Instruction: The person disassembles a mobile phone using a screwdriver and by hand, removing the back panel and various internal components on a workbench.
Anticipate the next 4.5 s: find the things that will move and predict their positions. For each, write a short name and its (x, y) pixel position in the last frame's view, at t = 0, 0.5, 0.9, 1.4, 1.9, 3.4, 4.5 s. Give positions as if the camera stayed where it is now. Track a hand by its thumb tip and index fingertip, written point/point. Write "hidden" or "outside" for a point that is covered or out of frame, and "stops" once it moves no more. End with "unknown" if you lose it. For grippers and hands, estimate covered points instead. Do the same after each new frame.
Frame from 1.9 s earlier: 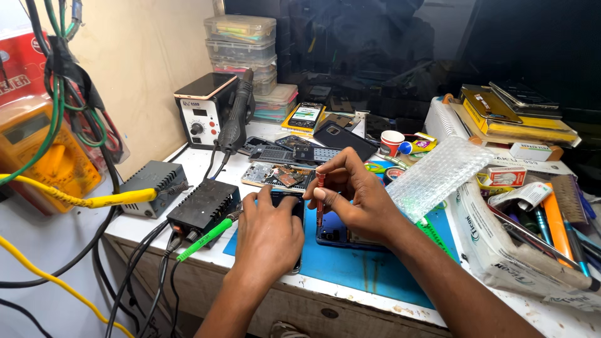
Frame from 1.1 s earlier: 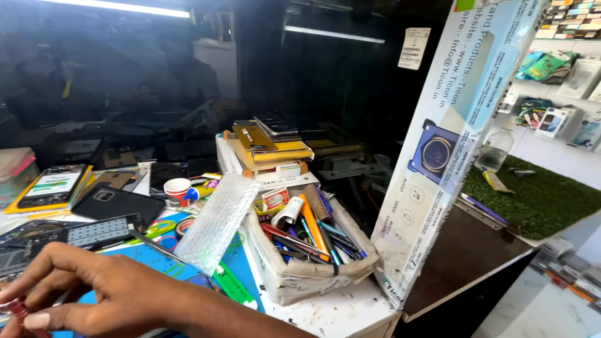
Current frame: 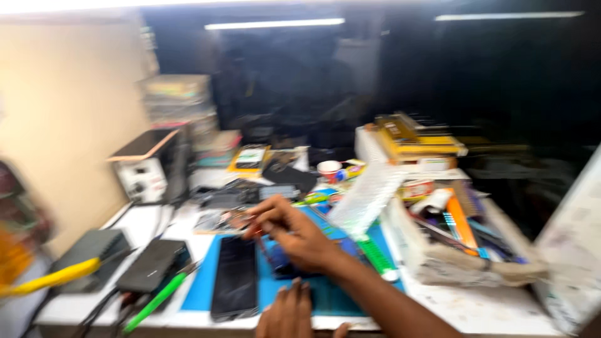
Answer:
red precision screwdriver: (260, 244) (269, 234) (265, 224) (286, 196) (287, 197) (317, 177) (315, 224)
blue smartphone without back cover: (305, 257) (305, 257) (305, 257) (305, 257) (305, 257) (305, 257) (315, 226)
left hand: (343, 315)/(299, 284) (341, 320)/(308, 288) (340, 309)/(308, 280) (313, 288)/(310, 278) (315, 287)/(310, 275) (323, 295)/(310, 279) (343, 319)/(313, 288)
right hand: (257, 233)/(254, 216) (275, 224)/(269, 211) (266, 231)/(265, 202) (284, 205)/(289, 180) (284, 205)/(289, 181) (317, 185)/(321, 184) (325, 231)/(330, 221)

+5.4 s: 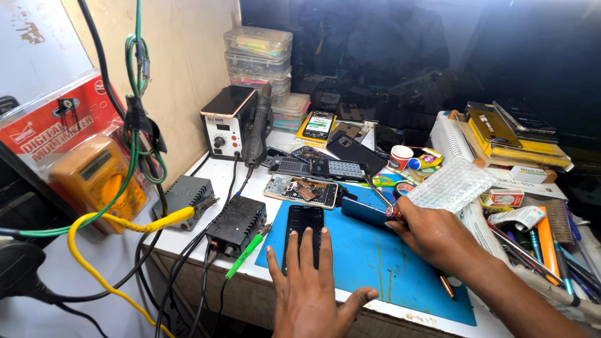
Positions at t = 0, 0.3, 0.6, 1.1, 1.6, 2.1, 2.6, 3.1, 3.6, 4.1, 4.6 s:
red precision screwdriver: (392, 212) (389, 213) (390, 215) (380, 218) (429, 206) (395, 144) (364, 142) (364, 142) (365, 143) (394, 128) (401, 231)
blue smartphone without back cover: (373, 215) (371, 216) (371, 216) (354, 216) (351, 230) (358, 196) (338, 159) (341, 163) (343, 163) (340, 160) (355, 228)
left hand: (376, 290)/(318, 230) (376, 293)/(321, 232) (397, 300)/(394, 275) (359, 204)/(369, 210) (336, 195)/(368, 209) (376, 175)/(376, 189) (356, 158)/(340, 157) (362, 158)/(338, 156) (363, 153)/(341, 154) (349, 133)/(346, 142) (346, 204)/(363, 210)
right hand: (390, 227)/(402, 214) (388, 227)/(401, 215) (389, 225)/(401, 213) (370, 234)/(386, 220) (438, 227)/(433, 207) (393, 159)/(393, 143) (365, 156)/(366, 140) (365, 158)/(370, 137) (365, 159)/(363, 137) (389, 147)/(394, 129) (405, 244)/(406, 233)

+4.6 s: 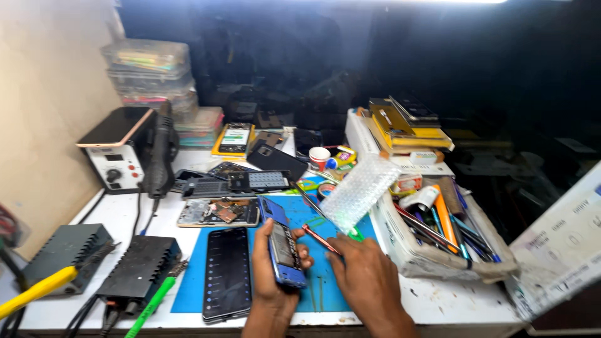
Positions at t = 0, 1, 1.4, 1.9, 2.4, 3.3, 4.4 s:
blue smartphone without back cover: (283, 244) (296, 255) (296, 254) (298, 257) (298, 255) (305, 258) (304, 260)
small thin metal pry blade: hidden (332, 210) (308, 214) (308, 218) (404, 203) (314, 209) (317, 216)
left hand: (265, 223)/(286, 224) (288, 222)/(305, 233) (290, 221)/(308, 229) (295, 223)/(307, 229) (292, 220)/(304, 218) (305, 225)/(310, 225) (303, 226)/(308, 226)
right hand: (332, 252)/(332, 239) (343, 218)/(341, 206) (319, 216)/(314, 208) (316, 222)/(311, 213) (408, 202)/(413, 194) (317, 212)/(318, 208) (325, 206)/(326, 212)

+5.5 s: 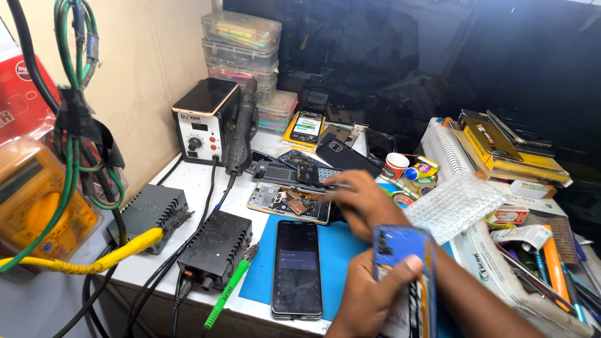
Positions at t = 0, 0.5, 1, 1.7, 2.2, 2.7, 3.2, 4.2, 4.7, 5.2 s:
blue smartphone without back cover: (406, 289) (443, 335) (434, 324) (400, 306) (384, 252) (353, 257) (355, 259) (392, 261) (402, 259) (404, 263)
small thin metal pry blade: hidden hidden hidden hidden hidden hidden hidden (414, 314) (419, 299) (422, 272)
left hand: (411, 259)/(417, 255) outside/(455, 331) (449, 322)/(454, 309) (404, 258)/(416, 247) (363, 259)/(365, 221) (340, 235)/(373, 225) (339, 235)/(373, 227) (428, 256)/(393, 241) (443, 259)/(402, 227) (415, 245)/(403, 227)
right hand: (344, 210)/(326, 204) (331, 255)/(312, 270) (366, 225)/(343, 220) (438, 274)/(426, 253) (429, 274)/(431, 255) (395, 319)/(394, 264) (416, 302)/(406, 281) (421, 325)/(416, 309) (428, 309)/(427, 294) (430, 284)/(428, 277)

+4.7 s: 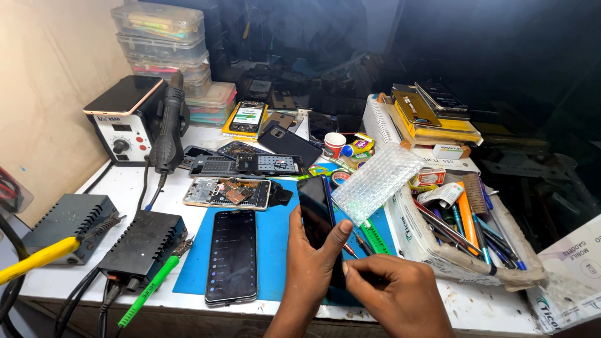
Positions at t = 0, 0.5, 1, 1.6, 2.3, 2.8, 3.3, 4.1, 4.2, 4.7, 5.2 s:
blue smartphone without back cover: (322, 230) (325, 233) (327, 230) (337, 236) (332, 238) (337, 244) (340, 246) (342, 261) (341, 264) (317, 255) (300, 268)
small thin metal pry blade: (343, 264) (343, 239) hidden hidden hidden (356, 201) (356, 193) (356, 196) (356, 198) (333, 207) (357, 254)
left hand: (352, 223)/(325, 201) (330, 215)/(326, 200) (330, 212)/(330, 205) (340, 223)/(343, 217) (338, 225)/(339, 207) (348, 229)/(347, 212) (349, 230)/(349, 210) (352, 247)/(353, 232) (352, 250)/(353, 235) (314, 231)/(330, 220) (267, 231)/(340, 220)
right hand: (349, 272)/(351, 259) (348, 248)/(350, 243) (351, 256)/(352, 228) (355, 259)/(355, 259) (348, 230)/(347, 225) (357, 206)/(358, 180) (361, 198)/(351, 186) (360, 195)/(364, 197) (362, 195)/(364, 199) (367, 207)/(351, 199) (366, 253)/(369, 237)

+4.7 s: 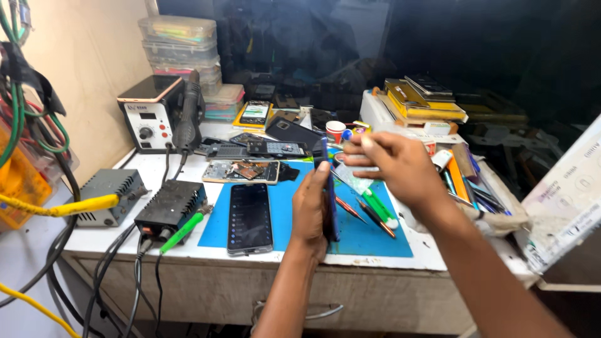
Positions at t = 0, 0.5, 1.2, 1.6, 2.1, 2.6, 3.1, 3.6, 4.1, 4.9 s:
blue smartphone without back cover: (327, 191) (313, 194) (311, 194) (315, 186) (318, 185) (323, 189) (325, 188) (308, 192) (330, 192) (346, 167)
small thin metal pry blade: (338, 147) (361, 196) (362, 192) hidden hidden hidden hidden hidden hidden hidden
left hand: (323, 165)/(336, 164) (285, 163)/(344, 154) (287, 164)/(332, 165) (318, 167)/(298, 168) (326, 167)/(308, 157) (335, 168)/(315, 155) (335, 169)/(320, 155) (291, 162)/(315, 162) (340, 170)/(328, 151) (368, 177)/(346, 131)
right hand: (367, 142)/(353, 142) (368, 194)/(371, 182) (368, 197)/(369, 188) (353, 213)/(344, 197) (352, 222)/(345, 199) (352, 225)/(349, 201) (353, 226)/(350, 202) (327, 243)/(328, 215) (367, 172)/(360, 157) (376, 154)/(368, 141)

